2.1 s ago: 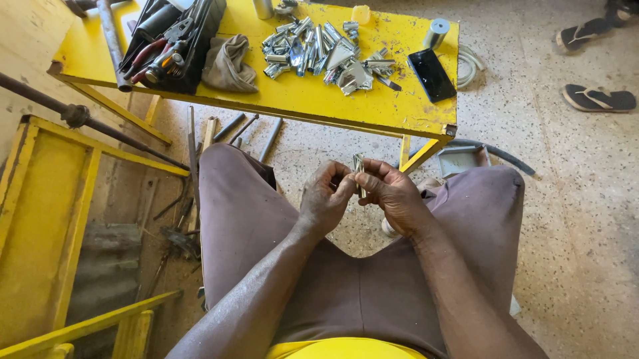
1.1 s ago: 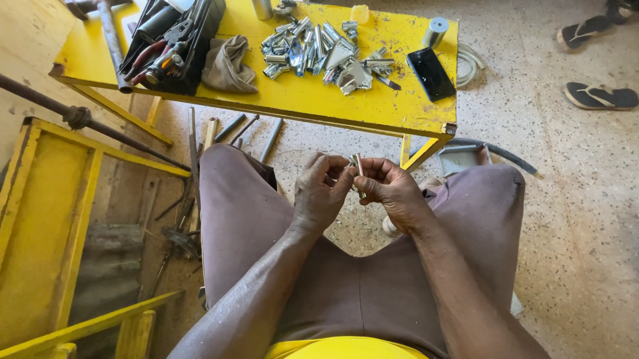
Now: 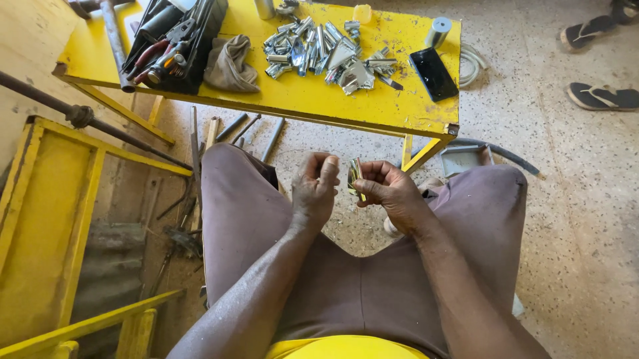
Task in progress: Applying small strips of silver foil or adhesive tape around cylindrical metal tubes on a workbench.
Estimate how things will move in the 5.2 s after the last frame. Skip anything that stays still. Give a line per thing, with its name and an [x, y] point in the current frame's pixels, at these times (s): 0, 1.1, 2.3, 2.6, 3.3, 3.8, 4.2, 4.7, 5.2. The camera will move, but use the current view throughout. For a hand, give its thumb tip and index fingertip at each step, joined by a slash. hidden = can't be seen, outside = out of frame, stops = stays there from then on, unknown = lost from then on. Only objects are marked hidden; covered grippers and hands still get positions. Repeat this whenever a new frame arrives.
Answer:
left hand: [333, 160]/[335, 164] [342, 167]/[338, 170] [353, 174]/[349, 169] [345, 172]/[344, 172] [344, 166]/[341, 167] [350, 170]/[348, 167] [342, 164]/[339, 169] stops
right hand: [361, 181]/[359, 171] [363, 179]/[355, 173] [368, 170]/[358, 174] [359, 178]/[352, 174] [347, 186]/[348, 180] [349, 183]/[349, 174] [358, 173]/[353, 171] [355, 175]/[357, 177] [357, 177]/[358, 182]

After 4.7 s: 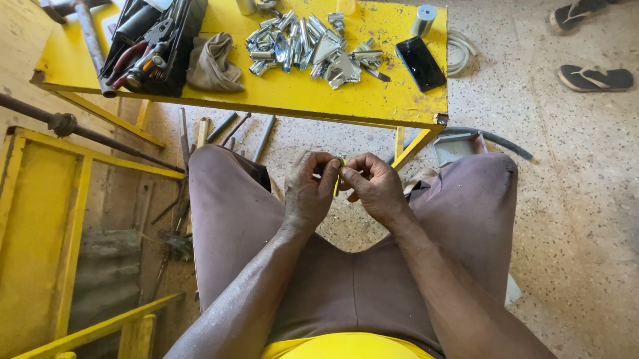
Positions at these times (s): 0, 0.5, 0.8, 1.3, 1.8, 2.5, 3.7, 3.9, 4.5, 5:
foil-wrapped metal tube: [338, 177] [341, 179] [342, 176] [349, 170] [351, 170] [364, 161] [355, 148] [352, 158] [344, 171] [350, 169]
silver foil strip: hidden hidden [333, 171] [336, 171] [337, 171] [316, 88] hidden hidden hidden hidden
left hand: [336, 162]/[334, 164] [332, 162]/[331, 164] [328, 159]/[329, 162] [324, 156]/[326, 155] [328, 158]/[330, 155] [313, 75]/[309, 76] [335, 153]/[338, 154] [336, 159]/[334, 157] [332, 159]/[333, 155] [332, 158]/[339, 162]
right hand: [344, 169]/[347, 170] [346, 171]/[348, 176] [352, 165]/[352, 169] [364, 159]/[357, 157] [351, 161]/[353, 146] [366, 150]/[366, 142] [347, 150]/[361, 128] [342, 158]/[356, 135] [354, 158]/[348, 153] [360, 150]/[362, 149]

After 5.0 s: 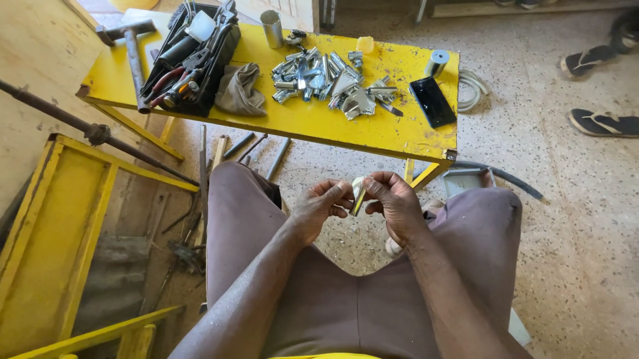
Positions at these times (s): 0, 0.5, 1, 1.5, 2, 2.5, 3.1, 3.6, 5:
left hand: [342, 186]/[349, 190] [353, 195]/[353, 199] [355, 200]/[351, 204] [356, 199]/[352, 203] [356, 200]/[354, 205] [350, 196]/[348, 194] [353, 202]/[350, 204] [347, 186]/[350, 184] [341, 186]/[344, 188]

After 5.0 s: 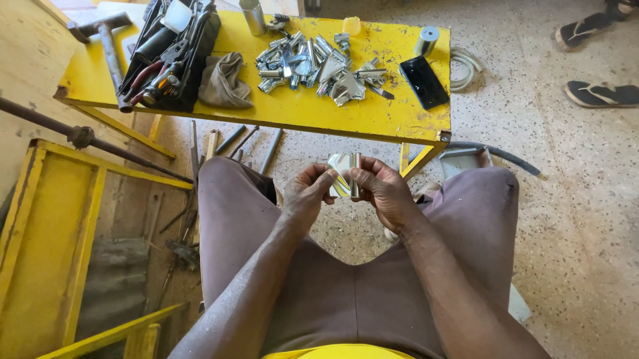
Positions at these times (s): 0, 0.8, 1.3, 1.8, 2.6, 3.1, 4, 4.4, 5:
foil-wrapped metal tube: [355, 176] [367, 171] [370, 159] [362, 168] [358, 174] [355, 171] [350, 183] [348, 186] [348, 189]
silver foil strip: [340, 175] [306, 74] hidden hidden hidden hidden hidden hidden hidden
left hand: [332, 172]/[335, 174] [304, 77]/[301, 78] [308, 43]/[306, 45] [349, 186]/[349, 181] [340, 185]/[340, 187] [354, 182]/[344, 167] [345, 176]/[342, 168] [337, 174]/[336, 174] [333, 175]/[333, 178]
right hand: [357, 170]/[351, 162] [377, 166]/[369, 158] [383, 154]/[369, 143] [375, 163]/[359, 151] [373, 169]/[356, 156] [366, 168]/[354, 155] [357, 176]/[352, 166] [353, 180]/[348, 170] [356, 181]/[345, 175]

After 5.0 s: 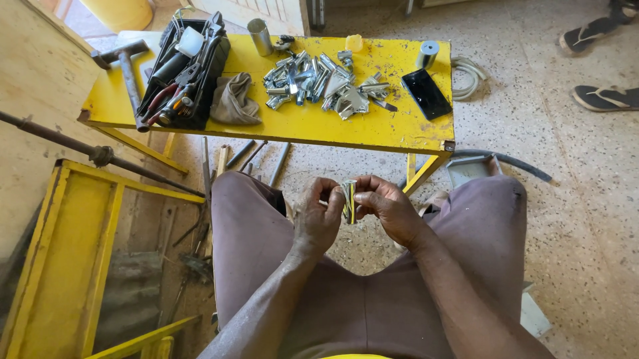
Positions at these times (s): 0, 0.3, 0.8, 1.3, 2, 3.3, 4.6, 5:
right hand: [359, 194]/[349, 188] [360, 195]/[348, 190] [362, 194]/[350, 187] [357, 193]/[354, 189] [356, 196]/[355, 188] [361, 193]/[361, 184] [359, 196]/[358, 189] [356, 197]/[356, 192]

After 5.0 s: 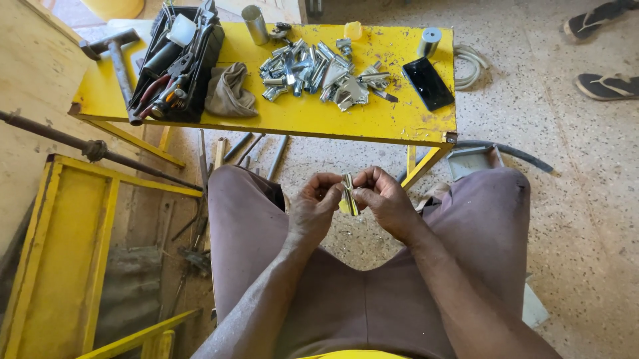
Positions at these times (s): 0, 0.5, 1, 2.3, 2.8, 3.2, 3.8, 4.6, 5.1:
foil-wrapped metal tube: [351, 194] [350, 195] [355, 193] [353, 188] [361, 186] [369, 180] [369, 182] [363, 179] [348, 191]
silver foil strip: hidden hidden hidden [344, 190] [342, 187] [321, 155] hidden hidden hidden
left hand: [341, 187]/[341, 183] [340, 185]/[338, 176] [348, 189]/[344, 184] [340, 186]/[341, 186] [334, 183]/[332, 185] [309, 148]/[308, 151] [309, 58]/[306, 59] [335, 176]/[341, 174] [335, 181]/[338, 177]
right hand: [356, 190]/[356, 184] [350, 192]/[357, 184] [360, 181]/[360, 180] [357, 181]/[353, 168] [373, 176]/[361, 163] [378, 173]/[371, 158] [377, 173]/[371, 157] [361, 179]/[370, 153] [357, 186]/[351, 172]

